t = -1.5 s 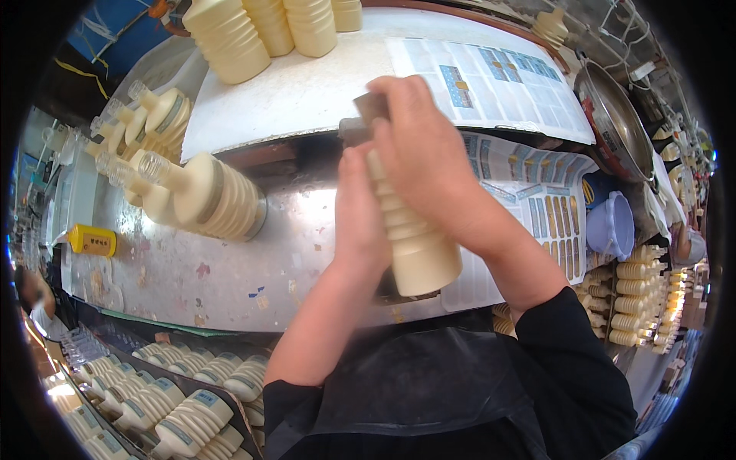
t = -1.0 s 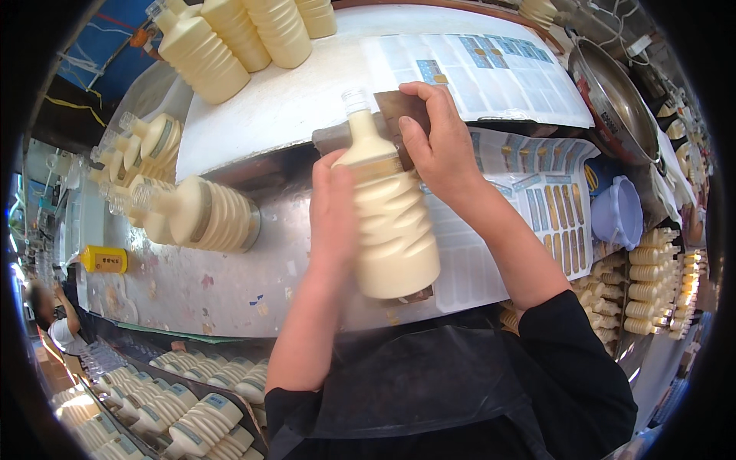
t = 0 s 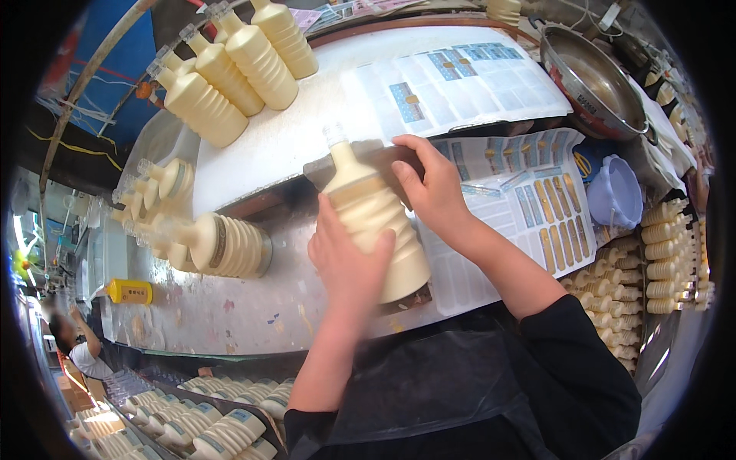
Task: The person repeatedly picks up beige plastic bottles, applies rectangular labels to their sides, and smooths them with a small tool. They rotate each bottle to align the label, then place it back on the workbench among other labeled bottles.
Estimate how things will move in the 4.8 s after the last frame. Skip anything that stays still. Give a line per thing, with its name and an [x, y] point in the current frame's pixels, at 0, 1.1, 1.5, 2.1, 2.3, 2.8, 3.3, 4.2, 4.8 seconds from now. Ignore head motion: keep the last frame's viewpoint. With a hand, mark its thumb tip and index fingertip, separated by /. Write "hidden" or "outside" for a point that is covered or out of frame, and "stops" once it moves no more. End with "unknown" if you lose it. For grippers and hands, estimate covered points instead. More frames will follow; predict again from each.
flat brown scraper: [398, 162] [418, 142] [439, 174] [444, 180] [446, 193] [449, 234] [451, 282] [447, 299] [448, 299]
wide blue label with gold emblem: [406, 102] [406, 102] [406, 102] [411, 103] [431, 113] [380, 291] [390, 275] stops
left hand: [386, 235]/[320, 197] [388, 247]/[328, 212] [391, 253]/[327, 219] [389, 265]/[329, 233] [390, 281]/[335, 245] [372, 292]/[335, 247] [368, 271]/[339, 245] [367, 268]/[340, 244] unknown
right hand: [396, 167]/[396, 143] [428, 135]/[422, 122] [429, 130]/[415, 120] [433, 136]/[421, 121] [441, 136]/[436, 128] [433, 288]/[419, 290] [444, 264]/[428, 264] [407, 263]/[407, 243] [409, 263]/[407, 242]

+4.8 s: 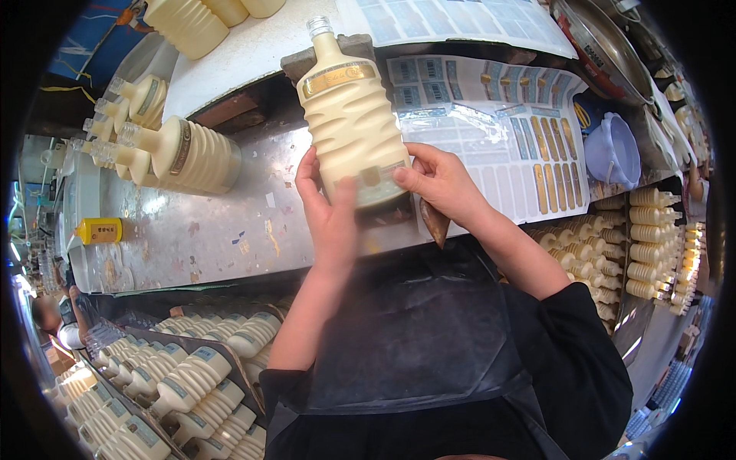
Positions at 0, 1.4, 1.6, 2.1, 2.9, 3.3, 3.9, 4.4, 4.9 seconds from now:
flat brown scraper: [434, 221] [435, 219] [431, 218] [399, 182] [373, 197] [394, 195] [419, 192] [425, 191] [411, 184]
wide blue label with gold emblem: [371, 178] [370, 178] [370, 178] [370, 182] [396, 168] [398, 170] [377, 182] [357, 183] [365, 183]
right hand: [393, 173]/[390, 155] [398, 167]/[392, 152] [401, 165]/[391, 154] [408, 179]/[408, 151] [405, 222]/[387, 210] [394, 218]/[378, 196] [426, 174]/[426, 158] [432, 174]/[432, 158] [416, 173]/[413, 153]

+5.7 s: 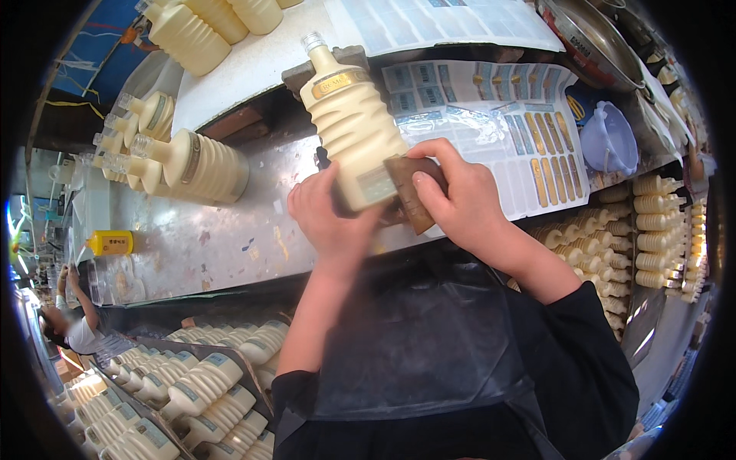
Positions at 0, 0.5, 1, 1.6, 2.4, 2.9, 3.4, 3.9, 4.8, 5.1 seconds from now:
beige ribbed bottle with gold label: [352, 129] [351, 130] [351, 125] [351, 130] [279, 202] [136, 224] [145, 194] [102, 182] hidden hidden
beige ribbed bottle: [258, 14] [258, 14] [258, 14] [258, 14] [258, 14] [258, 14] [258, 14] outside [351, 137] [346, 143]
flat brown scraper: [414, 189] [419, 185] [371, 189] [428, 183] [446, 147] [441, 71] outside outside [422, 192] [431, 219]
left hand: [375, 199]/[335, 164] [369, 200]/[322, 167] [325, 177]/[329, 164] [296, 129]/[310, 124] [237, 159]/[227, 154] [107, 207]/[104, 227] [123, 183]/[114, 191] [143, 189]/[125, 185] [357, 141]/[310, 106] [355, 143]/[300, 109]
right hand: [416, 178]/[410, 159] [427, 172]/[424, 156] [381, 198]/[377, 180] [434, 170]/[431, 157] [456, 130]/[447, 115] [437, 45]/[421, 40] outside outside [386, 146]/[382, 126] [410, 168]/[402, 150]

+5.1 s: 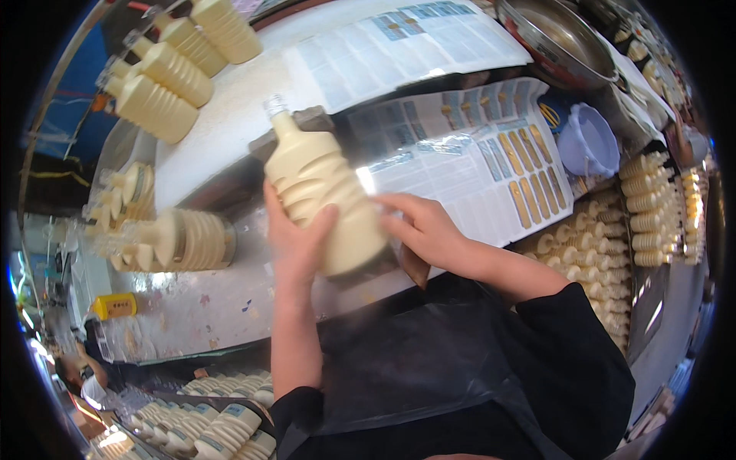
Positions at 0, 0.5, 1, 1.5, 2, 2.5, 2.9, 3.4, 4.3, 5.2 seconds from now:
beige ribbed bottle: [323, 195] [311, 199] [311, 200] [313, 195] [330, 188] [336, 198] [338, 197] [337, 201] [331, 203] [329, 206]
flat brown scraper: [414, 264] [496, 250] [477, 233] [504, 290] [507, 270] [361, 181] [377, 185] [376, 184] [374, 190] [382, 197]
narrow blue label strip: hidden hidden [438, 166] [475, 226] [487, 232] [287, 156] [307, 160] [308, 161] [306, 165] [303, 165]
left hand: [329, 207]/[272, 175] [321, 217]/[269, 187] [320, 217]/[268, 191] [322, 214]/[273, 187] [312, 210]/[288, 188] [284, 192]/[269, 170] [280, 170]/[277, 161] [279, 171]/[275, 161] [274, 174]/[270, 164] [278, 184]/[284, 162]
right hand: [386, 219]/[376, 201] [488, 211]/[485, 200] [475, 202]/[463, 172] [497, 245]/[500, 251] [496, 232]/[497, 233] [305, 137]/[311, 144] [331, 141]/[334, 149] [332, 143]/[338, 150] [323, 144]/[328, 144] [336, 146]/[320, 148]

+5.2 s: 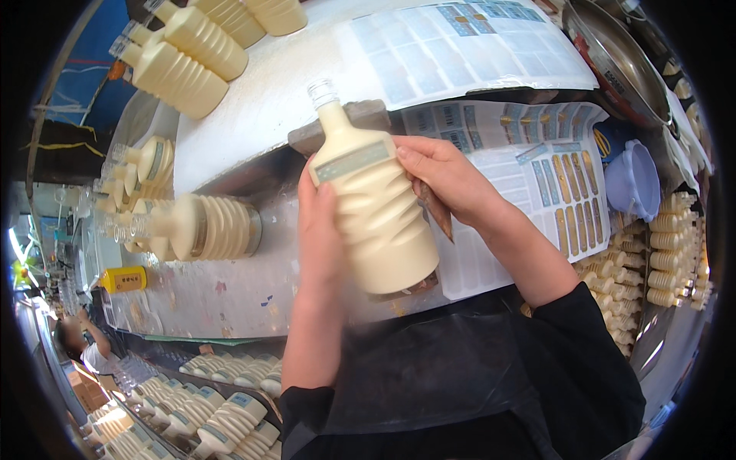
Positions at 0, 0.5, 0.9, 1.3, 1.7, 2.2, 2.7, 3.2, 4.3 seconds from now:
flat brown scraper: [436, 210] [428, 222] [436, 229] [427, 255] [441, 229] [441, 220] [432, 203] [439, 198] hidden
narrow blue label strip: [352, 161] [347, 166] [346, 168] [342, 172] [357, 170] [365, 164] [361, 161] [359, 162] [369, 158]
left hand: [322, 180]/[329, 153] [311, 178]/[311, 158] [312, 185]/[310, 161] [318, 191]/[324, 162] [360, 197]/[306, 167] [371, 194]/[317, 163] [319, 165]/[319, 155] [316, 168]/[312, 157] [301, 170]/[320, 148]
right hand: [394, 146]/[372, 144] [380, 154]/[375, 146] [400, 160]/[381, 145] [410, 178]/[388, 147] [409, 168]/[386, 148] [410, 164]/[391, 145] [391, 139]/[389, 135] [390, 136]/[388, 135] [363, 222]/[335, 206]

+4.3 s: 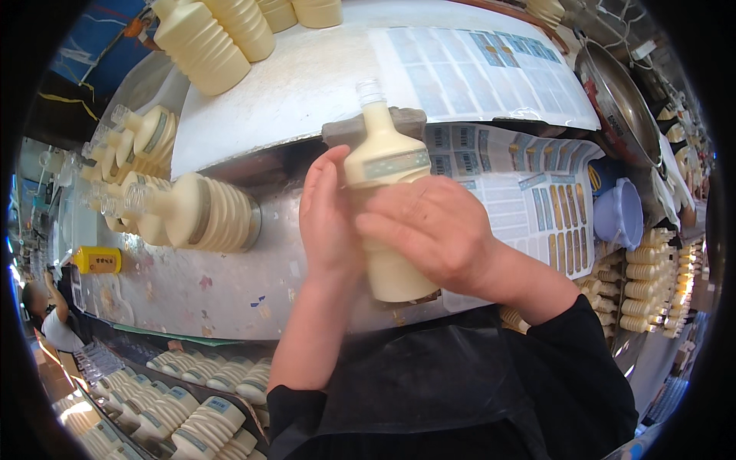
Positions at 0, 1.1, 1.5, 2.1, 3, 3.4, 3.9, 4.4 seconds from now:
beige ribbed bottle: [393, 198] [397, 221] [392, 211] [395, 209] [396, 209] [397, 234] [395, 207] [393, 208]
flat brown scraper: hidden [385, 120] [424, 117] [417, 119] [405, 121] [344, 112] [420, 115] [456, 134]
narrow blue label strip: [396, 164] [393, 167] [392, 168] [390, 169] [383, 166] [385, 166] [388, 165] [376, 166]
left hand: [326, 166]/[346, 147] [369, 160]/[355, 151] [351, 160]/[354, 151] [404, 229]/[346, 163] [418, 227]/[361, 181] [425, 222]/[356, 174] [415, 234]/[347, 162] [399, 230]/[330, 169]
right hand: [396, 225]/[377, 205] [401, 120]/[396, 83] [432, 120]/[430, 88] [427, 125]/[426, 92] [415, 116]/[414, 85] [358, 128]/[356, 99] [428, 118]/[430, 87] [459, 121]/[451, 106]

